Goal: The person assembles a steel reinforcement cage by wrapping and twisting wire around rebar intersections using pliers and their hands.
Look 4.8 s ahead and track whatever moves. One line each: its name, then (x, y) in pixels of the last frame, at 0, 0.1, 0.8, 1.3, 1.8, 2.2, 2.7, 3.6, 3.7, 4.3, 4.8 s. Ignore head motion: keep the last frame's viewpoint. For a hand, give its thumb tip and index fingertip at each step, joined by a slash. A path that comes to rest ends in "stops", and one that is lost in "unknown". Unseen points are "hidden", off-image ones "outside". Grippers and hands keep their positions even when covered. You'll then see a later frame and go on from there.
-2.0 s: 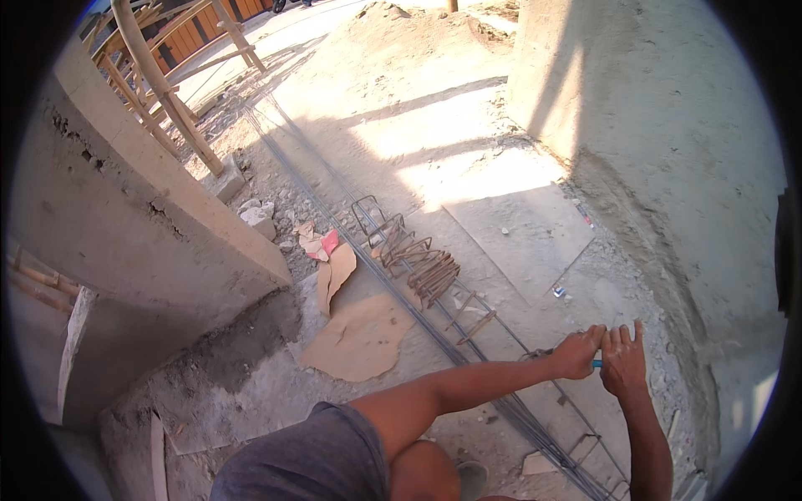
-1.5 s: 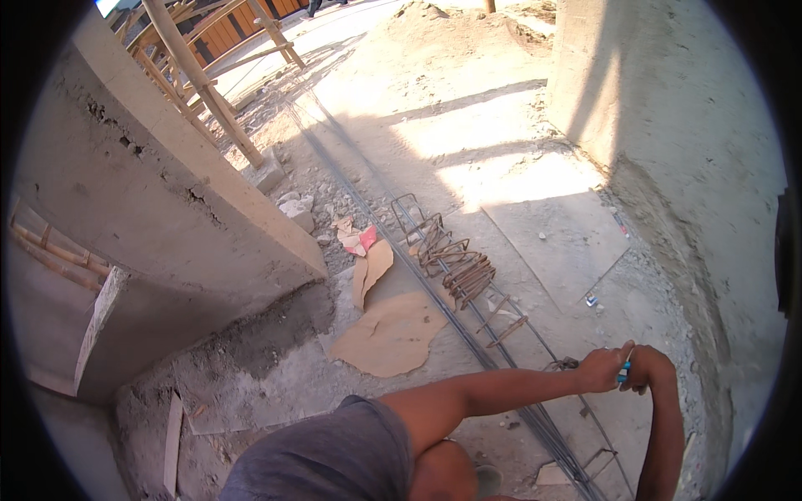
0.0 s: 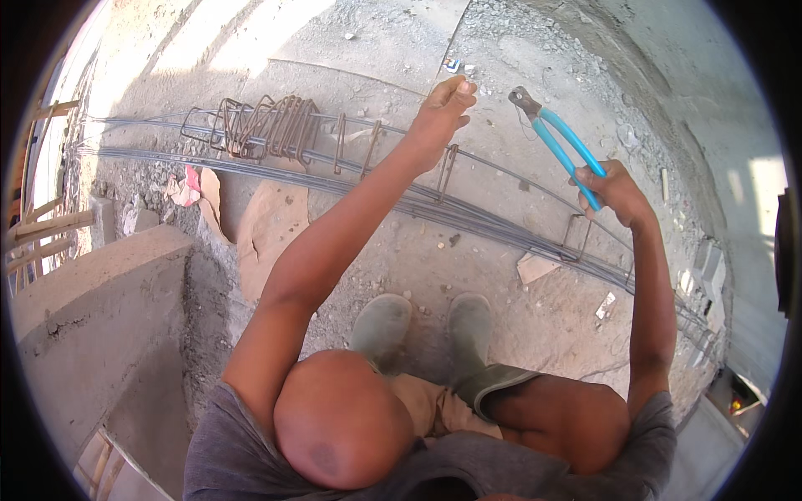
blue-handled pliers: (554, 137) (536, 178) (579, 207) (576, 223) stops
bundle of tie wire: (606, 369) (606, 369) (606, 369) (606, 369) (606, 369) (606, 369) (589, 380) (567, 392) (563, 389) stops
left hand: (468, 82)/(465, 82) (487, 116)/(490, 126) (426, 186)/(430, 189) (496, 234)/(499, 231) (466, 223)/(465, 228) (429, 244)/(424, 231) (403, 297)/(400, 277) (326, 408)/(311, 306) (349, 455)/(346, 381) (418, 482)/(409, 422) (385, 422)/(380, 368)
right hand: (576, 171)/(578, 182) (551, 212)/(548, 221) (566, 244)/(580, 226) (474, 276)/(460, 253) (458, 279)/(451, 274) (456, 296)/(452, 290) (604, 230)/(599, 215) (556, 387)/(557, 389) (549, 395)/(551, 395) (551, 391)/(551, 389) (550, 386)/(553, 386)

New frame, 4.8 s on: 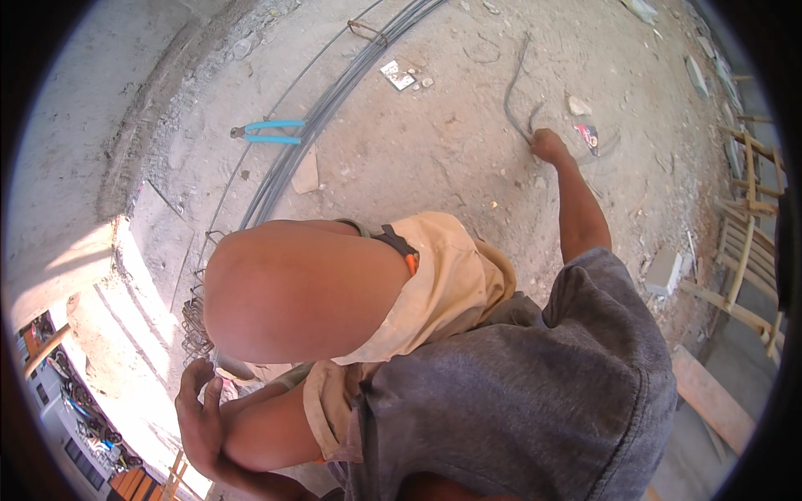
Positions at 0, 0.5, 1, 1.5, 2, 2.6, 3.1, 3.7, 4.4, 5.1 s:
bundle of tie wire: (521, 132) (520, 123) (478, 61) (319, 35) (291, 65) (243, 125) (504, 32) (375, 47) hidden hidden
single strand of tie wire: hidden hidden hidden hidden hidden (196, 60) hidden (38, 309) hidden hidden
left hand: (215, 380)/(201, 362) (195, 375)/(175, 349) (179, 217)/(171, 176) (334, 87)/(325, 66) (313, 103)/(330, 77) (154, 71)/(179, 64) unknown
right hand: (532, 145)/(536, 140) (522, 131)/(523, 138) (471, 88)/(462, 83) (361, 95)/(351, 70) (352, 118)/(336, 95) (348, 150)/(327, 132) (509, 66)/(501, 52) (406, 39)/(396, 32) (52, 235)/(51, 230) (125, 138)/(130, 121)

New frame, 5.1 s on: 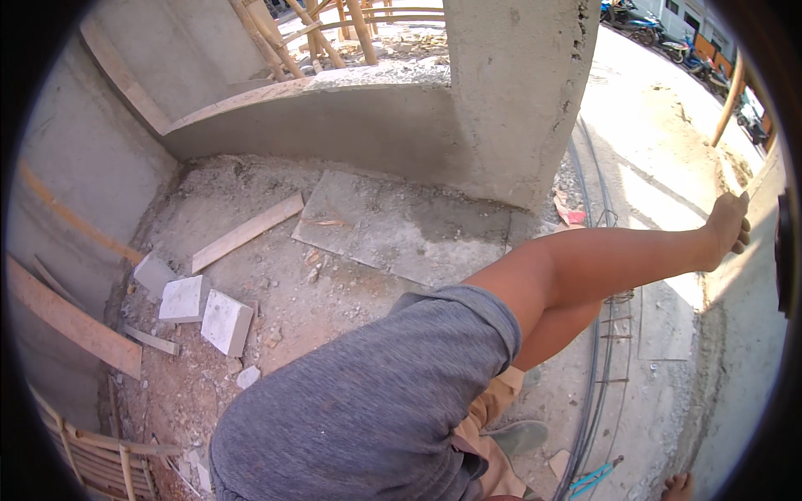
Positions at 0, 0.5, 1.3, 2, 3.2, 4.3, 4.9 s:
single strand of tie wire: hidden hidden (730, 407) (706, 421) (730, 386) hidden hidden
left hand: (742, 190)/(742, 213) (759, 341)/(754, 355) (731, 410)/(720, 418) (694, 430)/(686, 429) (764, 340)/(757, 349) (709, 153)/(706, 153) (740, 171)/(739, 173)

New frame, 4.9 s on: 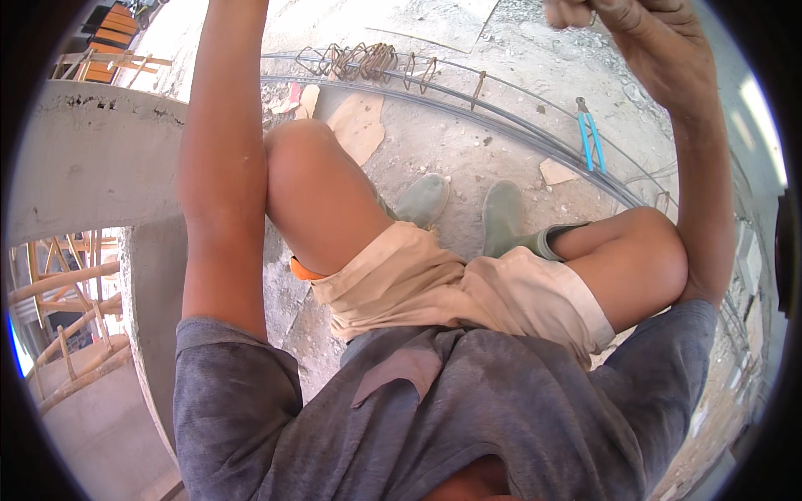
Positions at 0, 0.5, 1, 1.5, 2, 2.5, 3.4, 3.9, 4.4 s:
single strand of tie wire: hidden (512, 47) (448, 28) (477, 25) (473, 14) (471, 6) hidden hidden hidden
right hand: (585, 6)/(560, 13) (548, 69)/(520, 68) (519, 103)/(529, 111) (535, 58)/(523, 59) outside/(548, 2) (600, 44)/(597, 50) (510, 323)/(504, 319) (547, 321)/(547, 317) (533, 309)/(532, 310)

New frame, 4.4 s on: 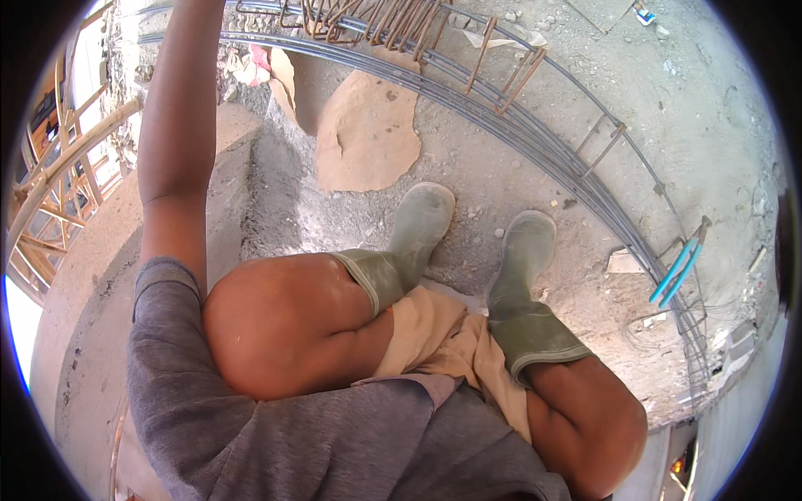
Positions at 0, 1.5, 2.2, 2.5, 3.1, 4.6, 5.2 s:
single strand of tie wire: hidden (622, 95) (585, 108) (589, 117) (564, 102) stops
loose bunch of rusty stirrups: (326, 15) (326, 15) outside outside outside outside outside
right hand: (530, 365)/(533, 355) (619, 144)/(610, 145) (568, 103)/(568, 103) (570, 111)/(569, 108) (543, 95)/(543, 91) (547, 96)/(547, 89) (549, 98)/(549, 92)

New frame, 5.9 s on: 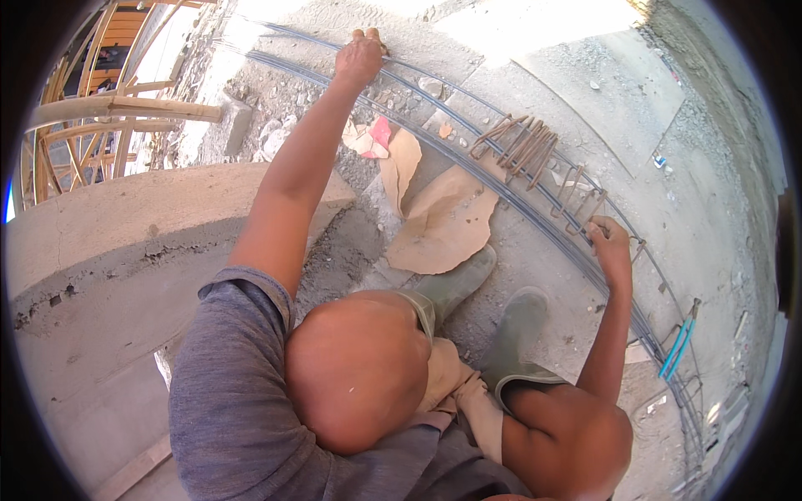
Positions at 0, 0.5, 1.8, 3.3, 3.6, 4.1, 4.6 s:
single strand of tie wire: (603, 229) (598, 217) (592, 213) (563, 174) (552, 165) (552, 169) (562, 174)
tight stack of rusty stirrups: (528, 149) (523, 147) (385, 65) stops
rectangular steel stirrup: (566, 190) (566, 190) (566, 190) (566, 190) (568, 178) (560, 175) (493, 116)
rectangular steel stirrup: (585, 210) (585, 210) (585, 210) (566, 182) (555, 170) stops
left hand: (391, 53)/(375, 38) (533, 133)/(503, 102) (487, 87)/(464, 81) (532, 137)/(519, 142) (536, 154)/(516, 154) (540, 165)/(529, 163) (481, 104)/(473, 98)
right hand: (592, 225)/(590, 224) (590, 210)/(586, 213) (581, 207)/(577, 210) (547, 171)/(546, 175) (539, 163)/(539, 171) (542, 165)/(539, 170) (550, 177)/(547, 166)

